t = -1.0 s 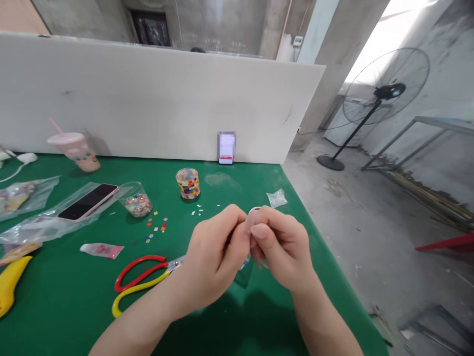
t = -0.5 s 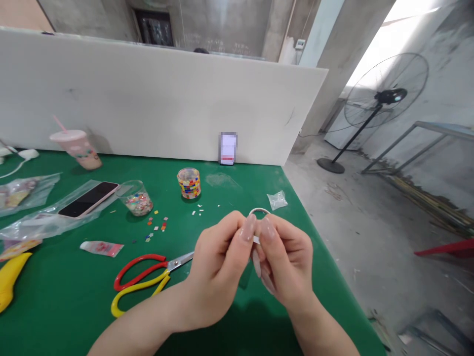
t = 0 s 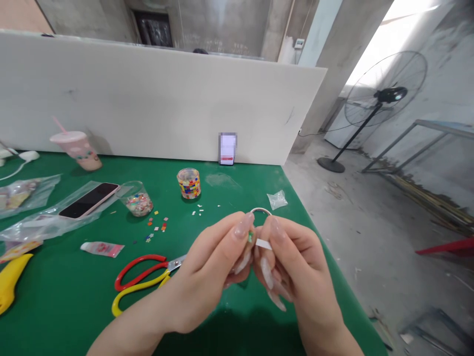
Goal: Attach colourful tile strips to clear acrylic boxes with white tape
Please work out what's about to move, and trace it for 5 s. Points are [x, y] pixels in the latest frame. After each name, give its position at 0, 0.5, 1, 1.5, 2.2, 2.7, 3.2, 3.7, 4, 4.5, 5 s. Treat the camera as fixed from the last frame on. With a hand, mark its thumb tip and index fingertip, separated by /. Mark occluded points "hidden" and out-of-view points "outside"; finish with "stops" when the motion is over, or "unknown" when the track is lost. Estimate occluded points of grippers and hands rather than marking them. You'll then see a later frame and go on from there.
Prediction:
short strip of white tape: [263, 244] [283, 238] [305, 232] [327, 241] [340, 274] [339, 263] [339, 261] [318, 222] [315, 229] [308, 228] [308, 214]
left hand: [255, 213]/[241, 263] [253, 212]/[255, 239] [264, 242]/[266, 243] [273, 234]/[269, 230] [267, 233]/[263, 213] [269, 229]/[270, 213] [267, 230]/[267, 216] [267, 224]/[262, 200] [260, 226]/[263, 205] [251, 226]/[259, 203] [256, 220]/[262, 201]
right hand: [266, 224]/[269, 277] [265, 225]/[264, 248] [310, 227]/[285, 251] [288, 257]/[291, 254] [259, 248]/[255, 253] [261, 257]/[268, 253] [254, 257]/[276, 258] [261, 232]/[293, 227] [264, 230]/[286, 229] [265, 230]/[285, 231] [270, 227]/[288, 221]

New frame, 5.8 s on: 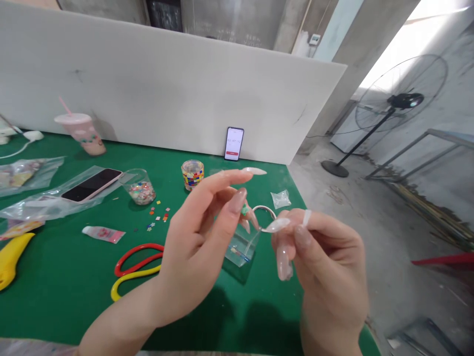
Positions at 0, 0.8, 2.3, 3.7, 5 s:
small green tile: [244, 211] [252, 228] hidden hidden [282, 226]
short strip of white tape: [306, 219] [285, 199] [294, 226] [286, 218] hidden
left hand: [241, 196]/[259, 179] [260, 206]/[296, 202] [258, 224]/[290, 212] [278, 203]/[284, 215] [300, 230]/[298, 223]
right hand: [288, 226]/[284, 229] [291, 268]/[270, 178] [309, 220]/[305, 233] [283, 222]/[291, 246] [292, 218]/[302, 253]

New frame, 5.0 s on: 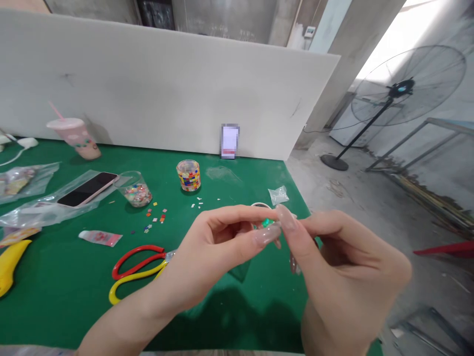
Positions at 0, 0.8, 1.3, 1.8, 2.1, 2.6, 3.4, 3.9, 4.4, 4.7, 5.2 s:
small green tile: [267, 223] [274, 224] [268, 225] [262, 226] hidden hidden hidden hidden [256, 239] [259, 242] [252, 206]
short strip of white tape: hidden hidden [286, 227] [285, 214] [299, 236] [301, 237] [287, 249] [279, 245] [275, 241] [276, 245] [272, 222]
left hand: [284, 227]/[283, 220] [275, 226]/[281, 219] [274, 219]/[282, 220] [258, 229]/[284, 216] [257, 251]/[309, 239] [273, 268]/[292, 247] [270, 245]/[264, 275] [262, 234]/[259, 260] [254, 222]/[248, 258] [255, 223]/[247, 262] [232, 242]/[257, 227]
right hand: [278, 215]/[288, 251] [278, 218]/[286, 251] [290, 218]/[284, 249] unknown

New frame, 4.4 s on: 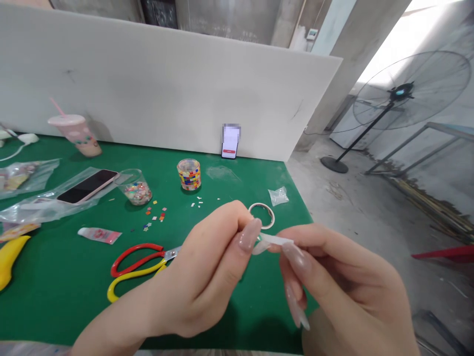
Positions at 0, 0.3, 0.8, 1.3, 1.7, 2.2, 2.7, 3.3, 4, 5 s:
small green tile: [258, 238] [261, 241] [254, 205] [263, 205] [268, 209] [262, 213] [256, 218] [254, 207] [252, 197] [167, 159]
short strip of white tape: [277, 240] [277, 244] [273, 221] [270, 226] [269, 230] [267, 234] [265, 230] [280, 229] [271, 235] hidden
left hand: [256, 221]/[250, 257] [258, 222]/[249, 261] [233, 241]/[259, 226] [234, 246]/[261, 227] [239, 245]/[263, 225] [250, 235]/[279, 233] [243, 199]/[255, 211] [233, 189]/[254, 200] [230, 184]/[250, 195] [143, 152]/[155, 157]
right hand: [279, 240]/[264, 247] [289, 253]/[271, 254] [280, 232]/[262, 228] [278, 260]/[255, 215] [282, 259]/[256, 220] [285, 259]/[259, 240] unknown

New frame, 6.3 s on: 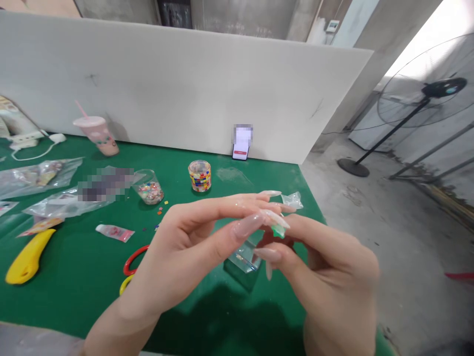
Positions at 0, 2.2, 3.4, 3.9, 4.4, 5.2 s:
small green tile: [278, 230] [324, 255] hidden hidden [306, 285] [274, 308]
left hand: [265, 211]/[287, 225] [248, 273]/[328, 245] [264, 332]/[321, 240] [276, 336]/[318, 243] [233, 248]/[239, 280] unknown
right hand: [249, 237]/[251, 249] [284, 281]/[356, 259] unknown

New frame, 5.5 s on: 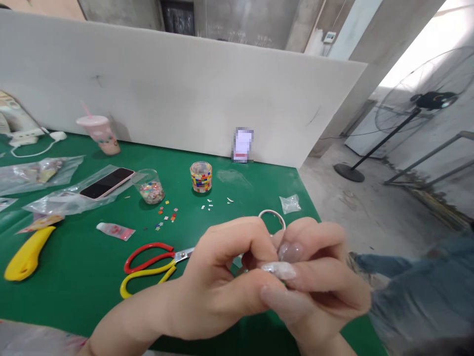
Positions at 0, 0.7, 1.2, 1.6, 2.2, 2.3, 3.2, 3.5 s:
small green tile: [286, 286] [279, 272] [274, 263] [274, 256] [273, 247] [273, 246] [276, 239] [277, 237]
right hand: [252, 284]/[270, 282] [261, 266]/[257, 253] [282, 271]/[262, 250] [271, 271]/[267, 276] [266, 239]/[263, 261] [270, 240]/[261, 251] [258, 232]/[259, 244] [266, 232]/[269, 245]

